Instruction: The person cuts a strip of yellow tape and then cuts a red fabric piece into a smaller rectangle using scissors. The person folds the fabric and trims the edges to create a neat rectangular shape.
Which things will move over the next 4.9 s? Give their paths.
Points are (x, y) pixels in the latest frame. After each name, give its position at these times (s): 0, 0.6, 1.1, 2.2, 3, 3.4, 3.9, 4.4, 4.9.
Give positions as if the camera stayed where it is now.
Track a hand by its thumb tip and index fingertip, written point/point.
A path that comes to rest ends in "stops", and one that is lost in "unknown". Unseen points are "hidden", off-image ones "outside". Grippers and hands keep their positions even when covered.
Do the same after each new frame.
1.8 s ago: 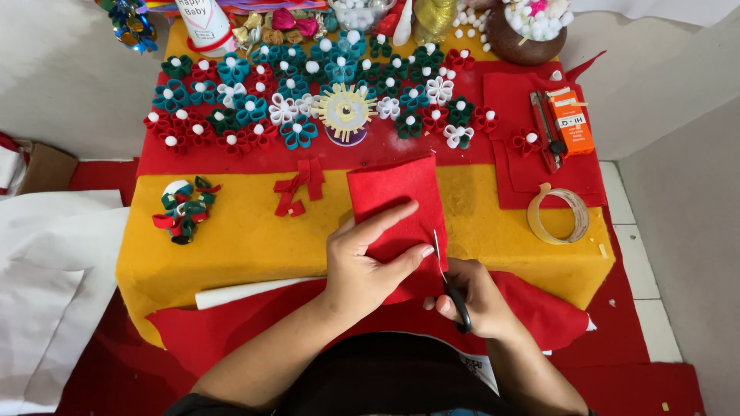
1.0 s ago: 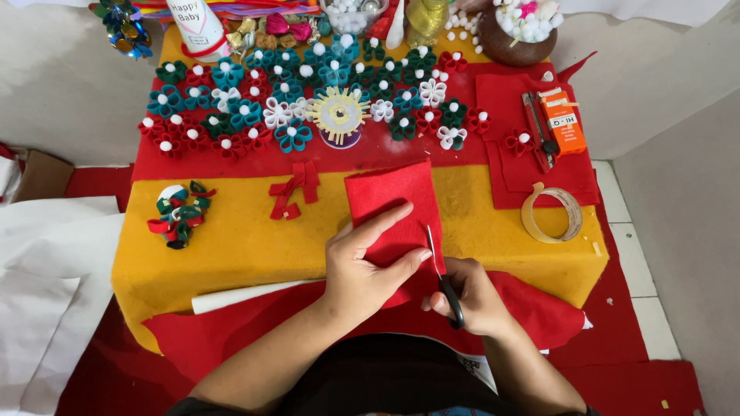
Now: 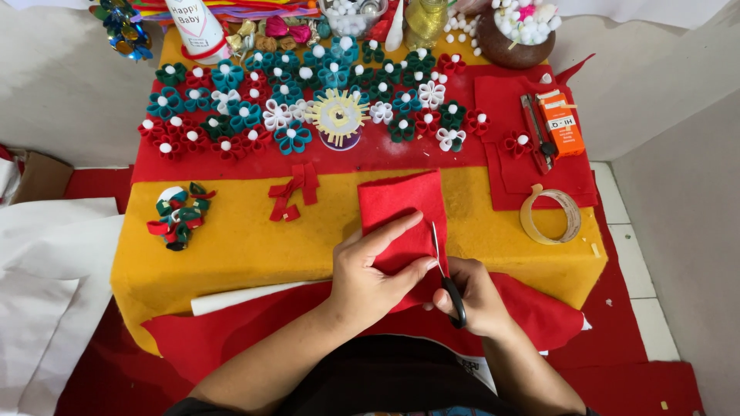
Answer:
folded red felt rectangle: (405, 238) (398, 240) (406, 248) (406, 255) (405, 255) (406, 259) (411, 259) (418, 261) (420, 263)
black-handled scissors: (445, 278) (441, 278) (445, 279) (443, 280) (439, 275) (439, 273) (444, 267) (451, 263) (452, 260)
left hand: (431, 257)/(419, 210) (423, 239)/(414, 214) (429, 248)/(420, 221) (427, 246)/(422, 223) (429, 247)/(417, 212) (429, 252)/(420, 218) (432, 252)/(425, 218) (439, 252)/(434, 218) (442, 254)/(440, 221)
right hand: (430, 290)/(426, 293) (422, 294)/(432, 299) (435, 290)/(437, 294) (431, 295)/(438, 297) (429, 291)/(439, 293) (427, 286)/(437, 292) (427, 279)/(438, 287) (435, 275)/(438, 280) (436, 272)/(434, 277)

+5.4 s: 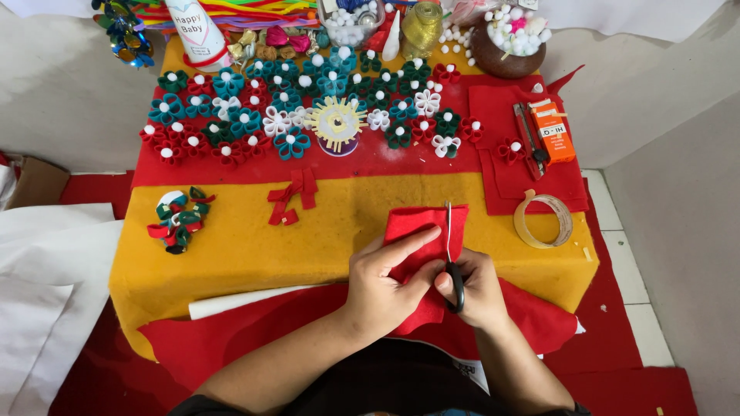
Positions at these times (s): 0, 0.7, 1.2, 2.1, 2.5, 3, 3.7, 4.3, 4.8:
folded red felt rectangle: (419, 268) (419, 266) (388, 243) (371, 229) (362, 225) (357, 223) (361, 226) (375, 224) (386, 245)
black-handled scissors: (450, 261) (451, 257) (488, 217) (479, 207) (468, 211) (468, 211) (468, 211) (466, 215) (486, 215)
thin red felt strip: (459, 230) (463, 228) (503, 194) (478, 196) (467, 204) (519, 202) (532, 182) (543, 184) (543, 184)
left hand: (441, 259)/(439, 227) (440, 256)/(440, 224) (410, 235)/(399, 199) (393, 221)/(373, 178) (384, 217)/(364, 173) (377, 214)/(358, 173) (374, 212)/(363, 178) (374, 221)/(369, 189) (378, 245)/(400, 249)
right hand: (433, 271)/(434, 279) (428, 266)/(434, 277) (465, 224)/(478, 242) (478, 232)/(500, 194) (461, 223)/(469, 185) (528, 179)/(541, 179) (562, 186)/(559, 168) (472, 242)/(477, 211) (492, 244)/(499, 229)

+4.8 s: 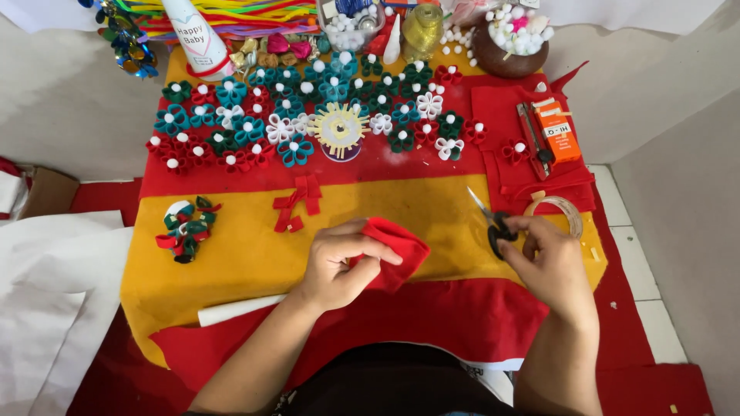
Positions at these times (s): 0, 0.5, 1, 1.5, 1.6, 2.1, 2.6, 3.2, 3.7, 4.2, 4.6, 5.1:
folded red felt rectangle: (391, 253) (411, 270) (416, 286) (406, 310) (405, 307) (435, 260) (426, 285) (398, 252) (395, 227) (395, 197) (393, 181) (409, 173)
black-handled scissors: (491, 218) (498, 223) (474, 237) (461, 241) (464, 238) (532, 219) (496, 235) (451, 227) (452, 199) (456, 172) (452, 153) (471, 149)
left hand: (382, 253)/(405, 258) (399, 251)/(401, 205) (421, 280)/(432, 241) (416, 294)/(435, 278) (415, 292)/(432, 279) (395, 265)/(409, 263) (390, 271)/(399, 273) (382, 264)/(372, 202) (322, 376)/(302, 353) unknown
right hand: (499, 247)/(506, 231) (478, 255)/(487, 215) (439, 254)/(464, 225) (428, 260)/(452, 226) (433, 254)/(461, 224) (487, 218)/(526, 204) (456, 257)/(488, 217) (422, 243)/(447, 210) (417, 214)/(445, 188) (418, 186)/(451, 158) (415, 168)/(444, 142) (432, 167)/(464, 147)

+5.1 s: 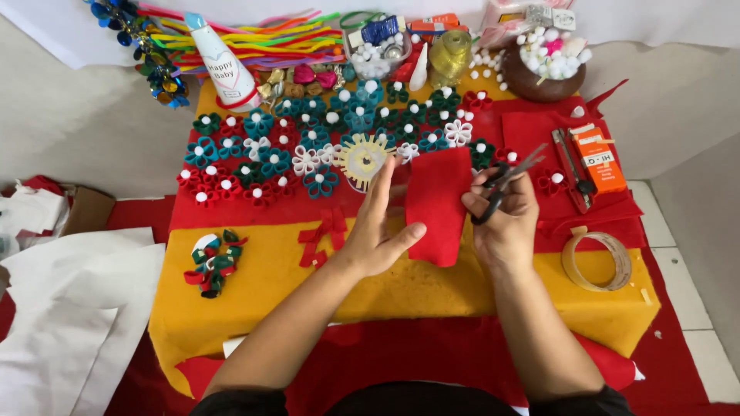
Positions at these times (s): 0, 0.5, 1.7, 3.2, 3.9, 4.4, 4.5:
folded red felt rectangle: (437, 206) (415, 202) (388, 179) (389, 179) (390, 180) (399, 191) (397, 190)
black-handled scissors: (503, 183) (494, 193) (430, 276) (438, 278) (446, 279) stops
left hand: (423, 228)/(392, 156) (412, 231)/(411, 178) (394, 236)/(392, 186) (403, 247)/(393, 174) (406, 249)/(396, 177) stops
right hand: (460, 198)/(493, 177) (454, 202)/(490, 178) (447, 310)/(405, 269) (465, 314)/(421, 298) (484, 303)/(428, 303) (494, 300)/(412, 294) (490, 304)/(414, 295)

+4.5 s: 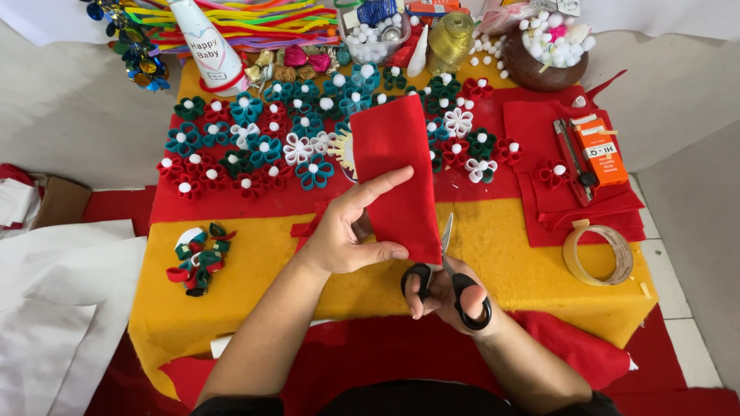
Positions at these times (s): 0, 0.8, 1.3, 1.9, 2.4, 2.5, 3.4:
folded red felt rectangle: (397, 180) (400, 183) (406, 191) (404, 188) (411, 201) (411, 199) (418, 210)
black-handled scissors: (445, 270) (449, 268) (451, 266) (447, 264) (454, 253) (454, 251) (459, 242)
left hand: (405, 247)/(402, 165) (400, 252)/(393, 156) (409, 262)/(406, 166) (400, 258)/(399, 162) (407, 268)/(414, 174) (406, 266)/(413, 172) (407, 273)/(423, 182)
right hand: (491, 300)/(411, 289) (503, 285)/(421, 294) (504, 281)/(415, 288) (484, 282)/(420, 289) (506, 262)/(424, 271) (499, 259)/(422, 271) (501, 248)/(422, 257)

